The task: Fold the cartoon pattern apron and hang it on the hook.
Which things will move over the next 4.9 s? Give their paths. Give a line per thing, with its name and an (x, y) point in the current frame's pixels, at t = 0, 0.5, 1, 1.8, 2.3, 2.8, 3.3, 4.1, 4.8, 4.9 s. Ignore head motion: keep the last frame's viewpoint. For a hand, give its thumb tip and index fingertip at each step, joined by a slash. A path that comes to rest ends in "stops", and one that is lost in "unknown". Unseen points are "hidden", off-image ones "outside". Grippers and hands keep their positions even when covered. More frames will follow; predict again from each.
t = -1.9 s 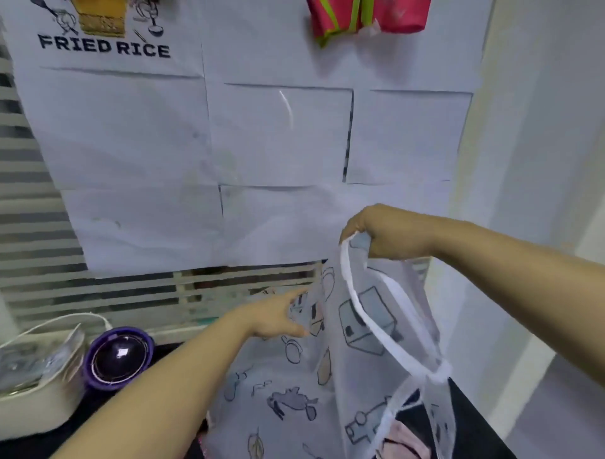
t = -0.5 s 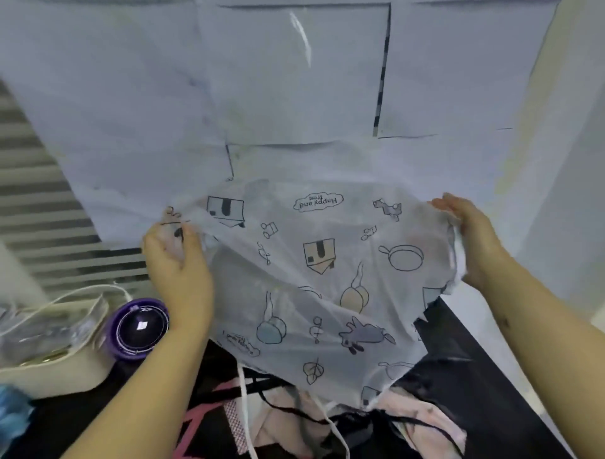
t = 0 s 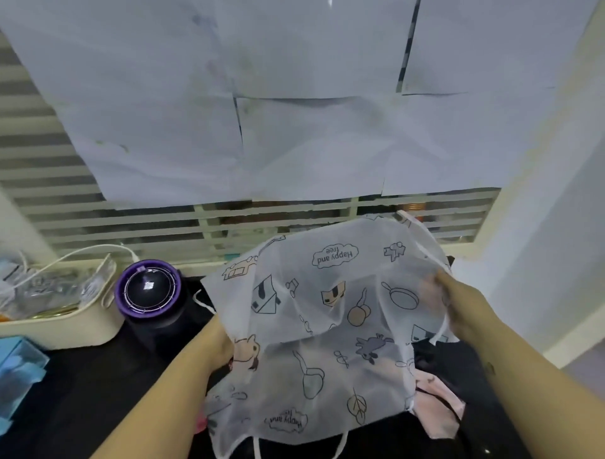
translucent white cartoon pattern apron: (321, 326) (325, 305) (319, 255) (278, 229) (285, 230) (310, 216) (285, 195) (311, 231) (342, 274) (345, 288)
right hand: (431, 270)/(423, 279) (460, 225)/(448, 239) (515, 140)/(513, 173) (540, 123)/(547, 129) (515, 129)/(539, 113) (452, 134)/(485, 90) (365, 163)/(379, 109) (506, 87)/(486, 86) outside/(598, 83) (599, 138)/(602, 90)

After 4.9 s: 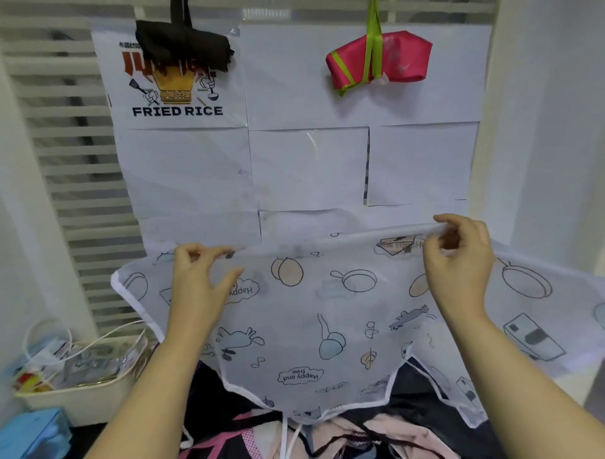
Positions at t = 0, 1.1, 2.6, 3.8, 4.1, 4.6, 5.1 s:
translucent white cartoon pattern apron: (336, 317) (349, 414) (341, 410) (343, 418) (339, 416) (338, 415) (342, 409)
left hand: (236, 266)/(230, 248) (257, 327)/(249, 340) (321, 412)/(311, 388) outside outside (401, 436)/(406, 409) (402, 440)/(408, 412)
right hand: (439, 236)/(433, 217) (398, 312)/(408, 324) (345, 402)/(339, 381) outside (415, 433)/(412, 438) (466, 412)/(487, 411) (450, 372)/(467, 397)

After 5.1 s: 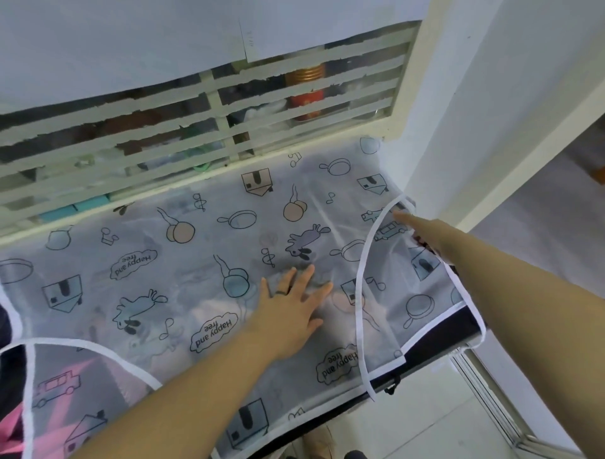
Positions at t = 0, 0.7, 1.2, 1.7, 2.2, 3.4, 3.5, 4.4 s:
translucent white cartoon pattern apron: (241, 293) (253, 251) (93, 364) (89, 403) (108, 366) (161, 319) (166, 322) (181, 311)
left hand: (321, 313)/(330, 276) (315, 250)/(320, 237) outside/(38, 227) outside outside/(2, 310) (52, 248)/(53, 245) (62, 254)/(49, 240) (42, 262)/(58, 255)
right hand: (389, 213)/(404, 237) (256, 191)/(261, 196) (47, 355)/(55, 334) outside outside/(23, 264) (183, 199)/(203, 196) (194, 206)/(221, 204) (213, 168)/(245, 172)

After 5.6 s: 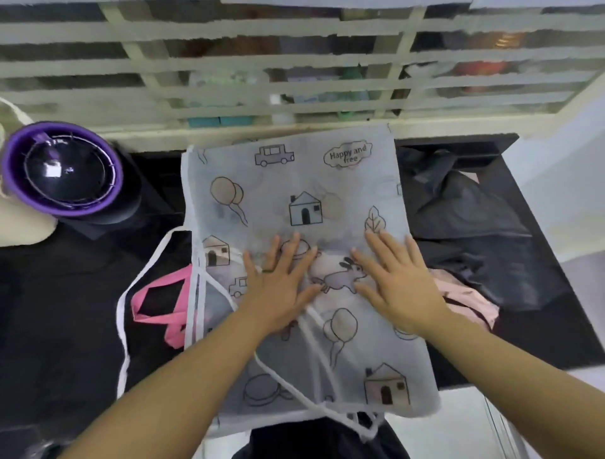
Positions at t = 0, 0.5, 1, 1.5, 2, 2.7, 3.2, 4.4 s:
translucent white cartoon pattern apron: (307, 274) (305, 273) (306, 271) (316, 280) (306, 286) (315, 287) (312, 290) (278, 303)
left hand: (321, 283)/(317, 242) (390, 280)/(392, 249) (399, 272)/(397, 236) (342, 381)/(347, 319) (296, 345)/(295, 301) (106, 325)/(94, 298) (292, 302)/(295, 265) (216, 244)/(222, 244)
right hand: (356, 277)/(356, 251) (416, 316)/(428, 310) (412, 365)/(421, 391) (407, 376)/(395, 364) (391, 293)/(383, 272) (395, 271)/(403, 269) (393, 275)/(392, 262) (250, 312)/(238, 275)

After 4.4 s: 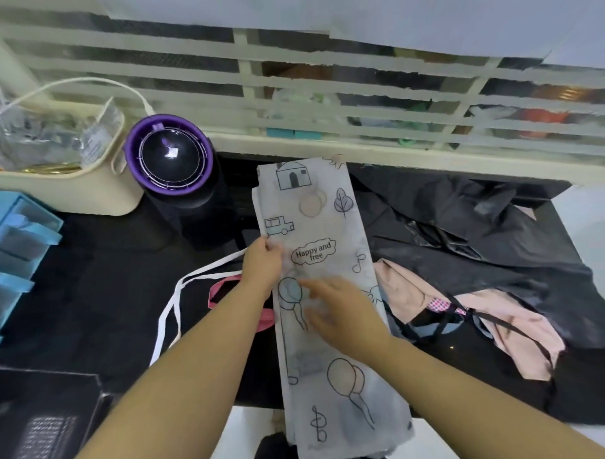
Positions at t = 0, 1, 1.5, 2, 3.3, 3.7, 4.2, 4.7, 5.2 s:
translucent white cartoon pattern apron: (326, 303) (321, 304) (327, 313) (309, 302) (319, 294) (315, 295) (313, 290) (317, 295) (312, 283)
left hand: (275, 240)/(278, 242) (329, 297)/(324, 261) (329, 305)/(334, 276) (299, 333)/(309, 330) (302, 315)/(309, 318) (284, 317)/(271, 322) (355, 360)/(353, 307) (301, 260)/(293, 240) (344, 365)/(336, 309)
right hand: (305, 304)/(297, 270) (368, 339)/(382, 325) (370, 378)/(359, 378) (366, 280)/(338, 277) (358, 278)/(369, 302) (357, 273)/(365, 300) (358, 276)/(367, 273) (377, 364)/(339, 322) (350, 331)/(333, 312)

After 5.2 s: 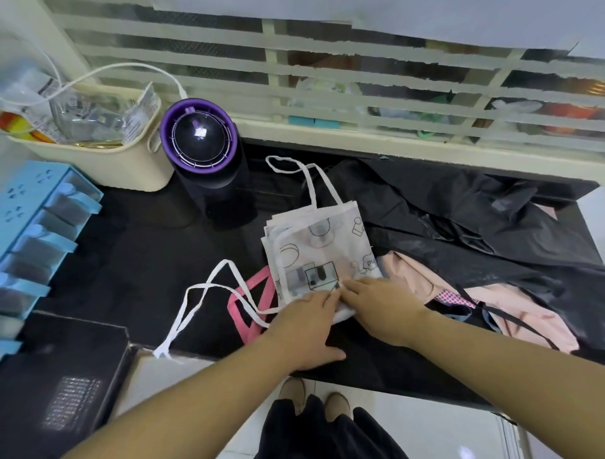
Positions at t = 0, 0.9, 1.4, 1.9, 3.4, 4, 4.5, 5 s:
translucent white cartoon pattern apron: (321, 263) (327, 269) (325, 272) (326, 266) (326, 270) (349, 193) (459, 40) (438, 19)
left hand: (346, 339)/(343, 289) (295, 276)/(282, 289) (281, 284)/(282, 262) (313, 293)/(332, 265) (323, 268)/(325, 235) (347, 200)/(322, 188) (344, 32)/(343, 83) (419, 106)/(409, 112)
right hand: (354, 310)/(340, 292) (357, 276)/(375, 286) (365, 276)/(371, 292) (360, 272)/(370, 261) (349, 262)/(361, 257) (382, 169)/(376, 165) (534, 19)/(524, 12) (479, 26)/(495, 11)

